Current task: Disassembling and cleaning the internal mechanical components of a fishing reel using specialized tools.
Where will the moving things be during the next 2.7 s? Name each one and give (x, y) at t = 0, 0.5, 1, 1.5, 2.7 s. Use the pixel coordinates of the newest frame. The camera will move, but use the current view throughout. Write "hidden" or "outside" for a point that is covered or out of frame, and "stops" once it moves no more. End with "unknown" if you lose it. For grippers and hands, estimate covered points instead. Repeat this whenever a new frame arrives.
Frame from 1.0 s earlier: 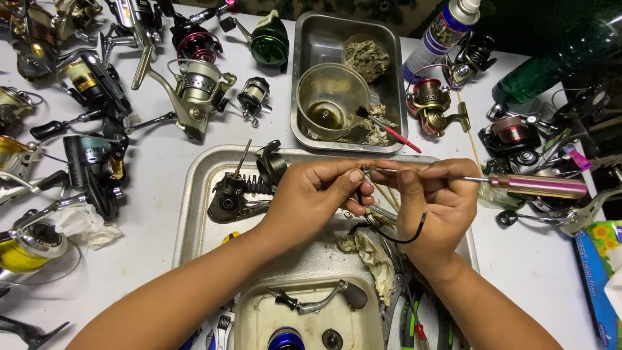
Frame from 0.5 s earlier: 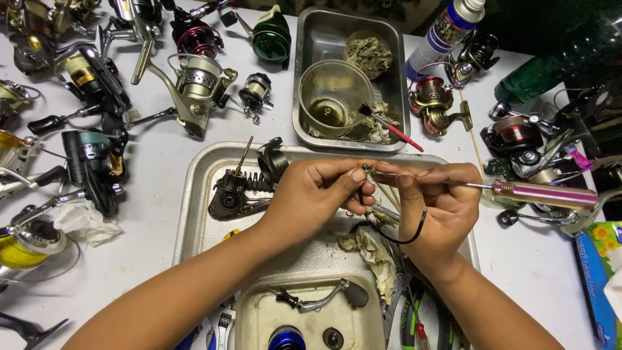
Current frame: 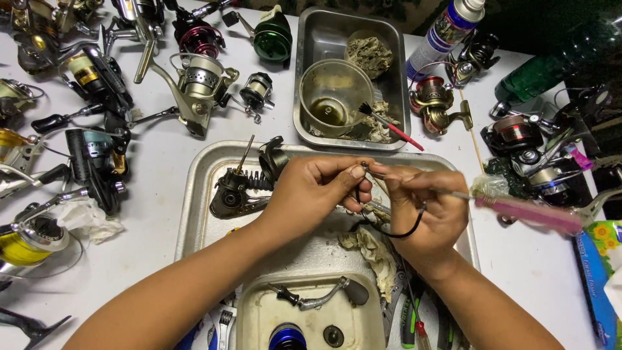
pink-handled screwdriver: (496, 203) (495, 193) (494, 190) (502, 186) (501, 188)

